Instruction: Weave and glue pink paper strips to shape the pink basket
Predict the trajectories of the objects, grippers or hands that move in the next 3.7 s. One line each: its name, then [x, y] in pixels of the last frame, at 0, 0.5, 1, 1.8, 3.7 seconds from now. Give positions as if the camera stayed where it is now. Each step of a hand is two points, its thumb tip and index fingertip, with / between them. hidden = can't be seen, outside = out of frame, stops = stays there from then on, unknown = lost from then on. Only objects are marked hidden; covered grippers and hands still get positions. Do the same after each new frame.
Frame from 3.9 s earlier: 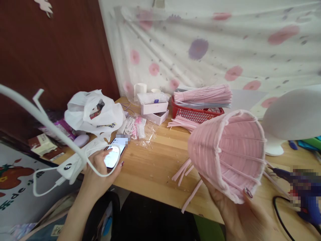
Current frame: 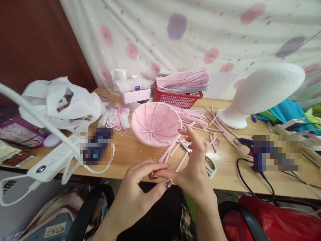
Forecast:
left hand: [169, 180]/[169, 168] [179, 185]/[177, 180] [179, 196]/[177, 194] [169, 179]/[164, 186] [187, 150]/[182, 169]

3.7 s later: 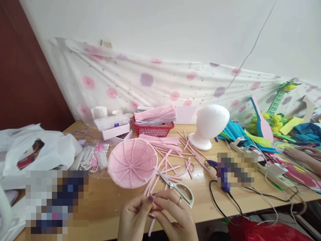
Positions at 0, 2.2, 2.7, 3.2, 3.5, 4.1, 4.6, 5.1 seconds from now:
pink paper strip: hidden hidden hidden hidden hidden [175, 153] [181, 138] [143, 158]
left hand: [155, 191]/[157, 210] [104, 169]/[103, 167] unknown

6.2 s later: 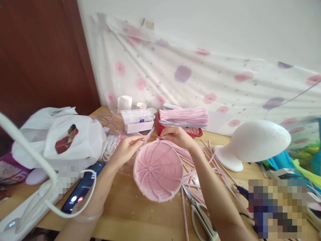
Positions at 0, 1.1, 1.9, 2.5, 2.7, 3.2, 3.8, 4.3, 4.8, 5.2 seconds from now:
pink paper strip: [151, 133] [159, 140] [158, 142] [157, 142] [156, 143] [157, 143] [159, 143] stops
left hand: [145, 140]/[148, 138] [149, 145]/[153, 144] [149, 146]/[154, 143] [149, 146]/[151, 145] [149, 147]/[152, 146] [148, 147]/[146, 149] [148, 148]/[145, 150] [148, 149]/[146, 152] [147, 149]/[145, 152] [147, 150]/[148, 148]
right hand: [161, 137]/[160, 140] [169, 142]/[163, 143] [166, 144]/[164, 145] [165, 145]/[162, 145] [165, 145]/[162, 145] [168, 144]/[163, 145] [171, 145]/[169, 147] [171, 146]/[170, 148] [175, 150]/[171, 149] [175, 148]/[169, 147]

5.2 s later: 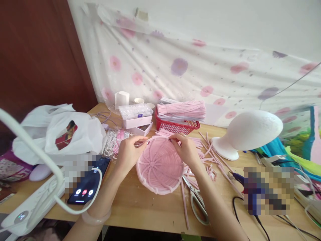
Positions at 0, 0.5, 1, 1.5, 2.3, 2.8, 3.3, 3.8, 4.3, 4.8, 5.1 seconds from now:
pink woven basket: [160, 165] [161, 165] [161, 165] [161, 167] [161, 169] [160, 176] [160, 180] [160, 180] [162, 179] stops
pink paper strip: [159, 137] [159, 137] [157, 137] [157, 138] [160, 139] [160, 144] [161, 149] [162, 150] [164, 151] [166, 152] [166, 153]
left hand: [147, 143]/[148, 141] [147, 143]/[150, 142] [147, 143]/[148, 144] [142, 146]/[146, 147] [143, 147]/[144, 151] [143, 151]/[145, 150] [144, 157]/[142, 162] [145, 156]/[142, 161] [146, 158]/[149, 158] [149, 156]/[148, 161] [151, 156]/[154, 153]
right hand: [174, 140]/[168, 140] [172, 141]/[166, 141] [171, 142]/[166, 141] [172, 141]/[169, 143] [175, 143]/[171, 145] [177, 149]/[173, 151] [180, 155]/[177, 157] [181, 160]/[179, 160] [181, 160]/[180, 160] [181, 162]/[180, 164] [181, 162]/[180, 164]

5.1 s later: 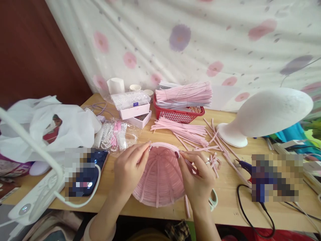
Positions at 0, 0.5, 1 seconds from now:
left hand: [146, 148]/[150, 145] [156, 147]/[153, 144] [163, 146]/[168, 140]
right hand: [180, 154]/[178, 157] [177, 155]/[175, 157] [175, 155]/[173, 153]

